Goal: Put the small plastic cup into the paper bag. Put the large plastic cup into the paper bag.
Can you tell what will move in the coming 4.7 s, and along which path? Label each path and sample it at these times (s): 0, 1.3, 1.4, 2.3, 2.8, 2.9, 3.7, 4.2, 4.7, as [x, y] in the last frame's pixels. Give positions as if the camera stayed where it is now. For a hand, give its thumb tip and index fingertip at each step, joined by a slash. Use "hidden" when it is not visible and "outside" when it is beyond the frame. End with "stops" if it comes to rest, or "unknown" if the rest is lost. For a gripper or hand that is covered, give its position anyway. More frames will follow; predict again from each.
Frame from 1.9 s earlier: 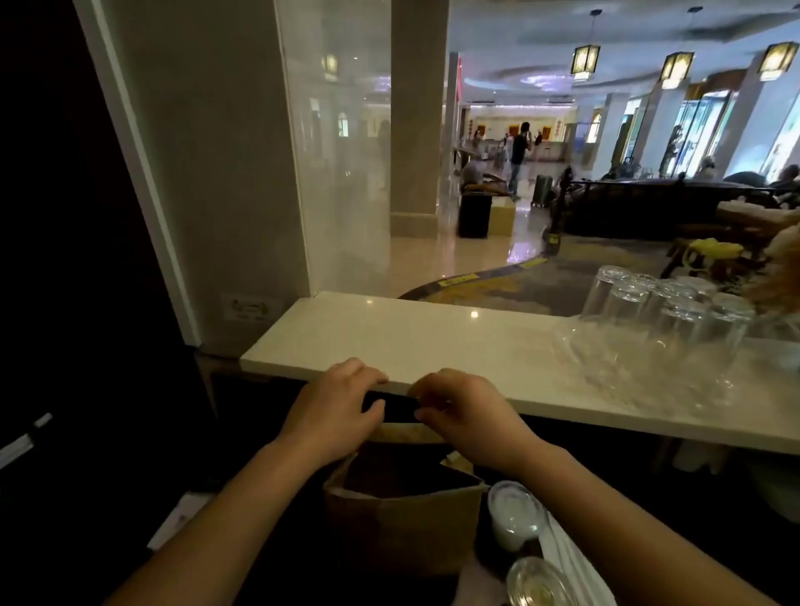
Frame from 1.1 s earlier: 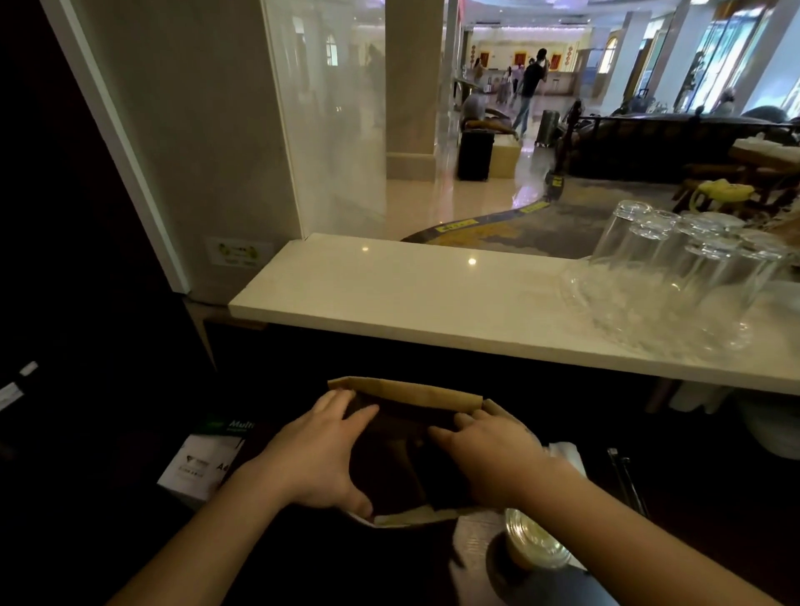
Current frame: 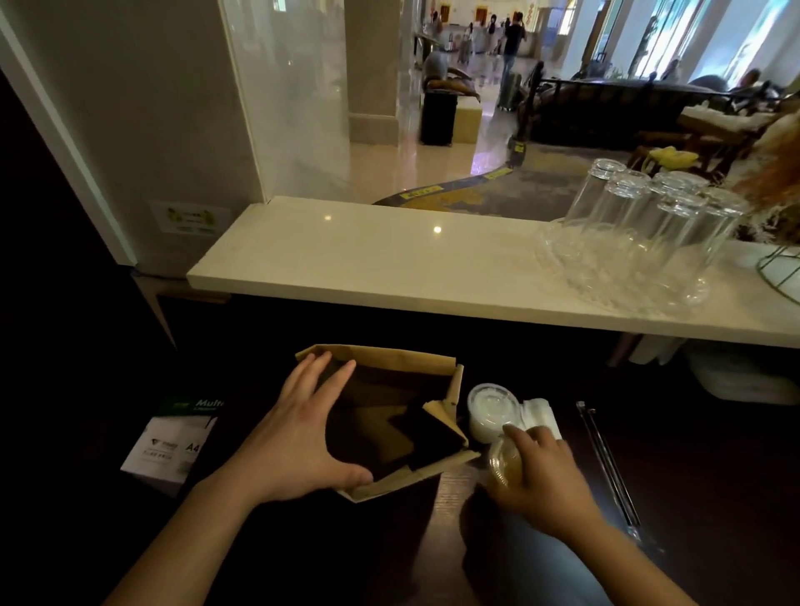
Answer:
brown paper bag: [390, 422] [371, 420] [371, 421] [371, 422] [376, 424] [377, 423] [380, 415] [397, 411] [402, 411]
small lidded plastic cup, yellowish: [506, 462] [339, 437] [337, 437] [359, 433] stops
large lidded plastic cup, white: [492, 412] [492, 412] [492, 412] [482, 415] [483, 408] [485, 396] [377, 412] [402, 423] [398, 421]
left hand: [373, 477]/[352, 353] [358, 486]/[334, 358] [354, 483]/[329, 356] [357, 484]/[330, 357] [371, 483]/[339, 356] [373, 482]/[342, 355] [384, 471]/[347, 343] [395, 472]/[365, 347] [400, 469]/[371, 345]
right hand: [487, 488]/[505, 422] [333, 456]/[330, 397] [337, 460]/[337, 400] [468, 389]/[473, 355] [474, 427]/[482, 375] [479, 418]/[486, 361] [375, 449]/[363, 372] [406, 443]/[395, 389] [402, 438]/[391, 381]

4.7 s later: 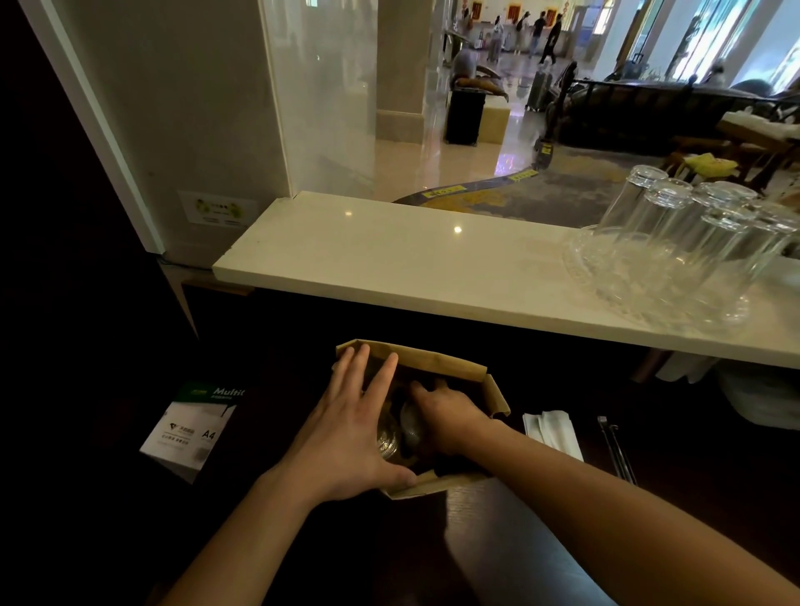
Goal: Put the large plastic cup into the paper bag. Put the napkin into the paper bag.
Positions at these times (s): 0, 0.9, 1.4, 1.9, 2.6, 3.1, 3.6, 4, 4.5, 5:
brown paper bag: [422, 419] [422, 415] [410, 416] [412, 418] [412, 418] [405, 426] [407, 427] [405, 421] stops
white paper napkin: [554, 437] [554, 437] [554, 437] [562, 470] [552, 399] [408, 316] [400, 418] [392, 430] stops
left hand: [416, 477]/[393, 349] [410, 473]/[385, 344] [406, 466]/[379, 343] [410, 454]/[375, 344] [399, 445]/[374, 351] [361, 432]/[358, 343] [367, 442]/[342, 343] [370, 454]/[344, 348] [370, 458]/[346, 350] [388, 439]/[354, 344]
right hand: [417, 443]/[409, 384] [422, 446]/[412, 403] [465, 375]/[463, 373] [578, 466]/[591, 471] [572, 420]/[576, 415] [442, 341]/[442, 322] [417, 405]/[413, 397] [403, 408]/[397, 404] [409, 417]/[398, 399] [423, 406]/[402, 394]

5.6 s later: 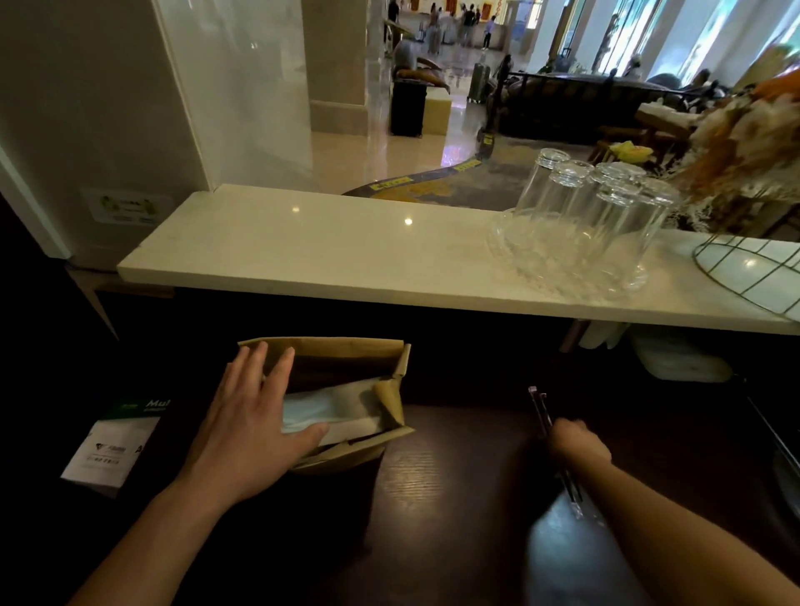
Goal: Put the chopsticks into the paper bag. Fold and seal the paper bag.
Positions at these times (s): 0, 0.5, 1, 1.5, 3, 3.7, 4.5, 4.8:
dark wrapped chopsticks: [556, 452] [540, 457] [529, 458] [501, 419] [293, 411] [295, 407] [295, 407] hidden
left hand: [326, 416]/[284, 337] [326, 420]/[290, 340] [326, 417]/[293, 340] [321, 420]/[287, 341] [295, 438]/[245, 344] [296, 428]/[251, 342] [279, 435]/[248, 386] [258, 401]/[249, 384]
right hand: [549, 444]/[555, 435] [534, 450]/[541, 445] [528, 443]/[528, 443] [500, 426]/[502, 424] [333, 399]/[327, 393] [320, 393]/[293, 384] [381, 417]/[375, 396] [387, 393]/[387, 392]

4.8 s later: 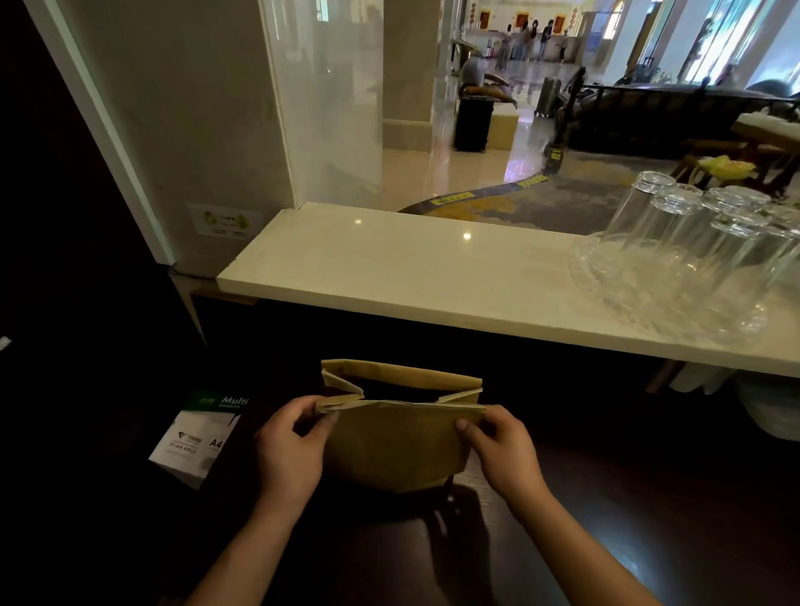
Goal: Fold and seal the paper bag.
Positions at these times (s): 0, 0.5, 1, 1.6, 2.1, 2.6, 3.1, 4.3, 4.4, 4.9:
left hand: [333, 417]/[326, 399] [340, 394]/[319, 353] [337, 392]/[339, 375] [359, 381]/[344, 353] [356, 384]/[343, 356] [362, 383]/[347, 352] [368, 386]/[352, 350] [352, 371]/[342, 357] [352, 372]/[347, 344] [380, 352]/[378, 341]
right hand: [459, 422]/[459, 422] [458, 399]/[457, 390] [433, 371]/[429, 336] [404, 384]/[382, 342] [395, 377]/[390, 359] [382, 347]/[374, 320] [353, 339]/[370, 353] [458, 389]/[464, 350] [461, 378]/[458, 358] [464, 378]/[464, 366]

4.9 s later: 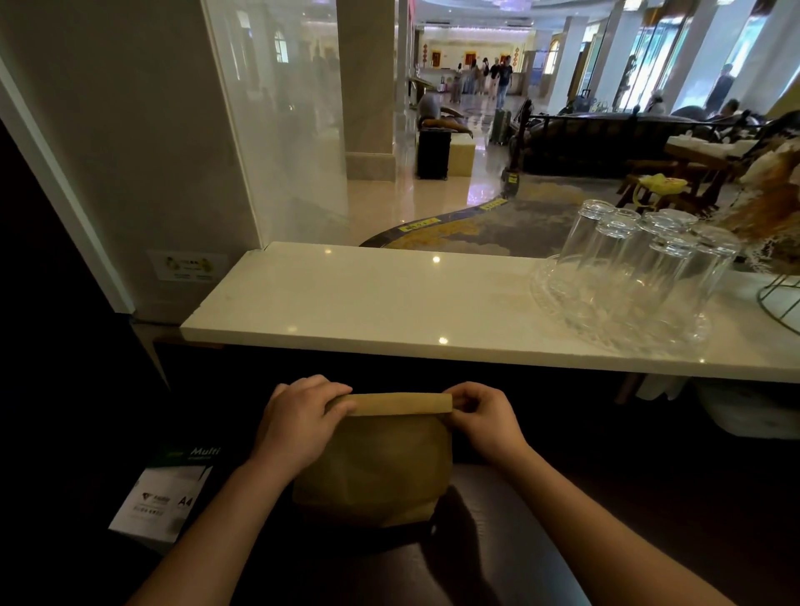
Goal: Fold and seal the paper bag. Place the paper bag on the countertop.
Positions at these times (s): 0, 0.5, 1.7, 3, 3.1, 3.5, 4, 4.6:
brown paper bag: [374, 459] [376, 463] [372, 470] [366, 465] [375, 460] [407, 391] [426, 262] [419, 244]
left hand: [353, 392]/[351, 380] [371, 397]/[372, 381] [346, 406]/[347, 406] [312, 406]/[317, 406] [313, 408]/[314, 404] [310, 335]/[307, 319] [337, 317]/[319, 304] [338, 313]/[320, 296]
right hand: [439, 410]/[438, 397] [435, 399]/[431, 399] [400, 409]/[396, 408] [436, 425]/[415, 416] [448, 422]/[420, 412] [477, 335]/[450, 326] [512, 193]/[477, 180] [476, 184]/[456, 181]

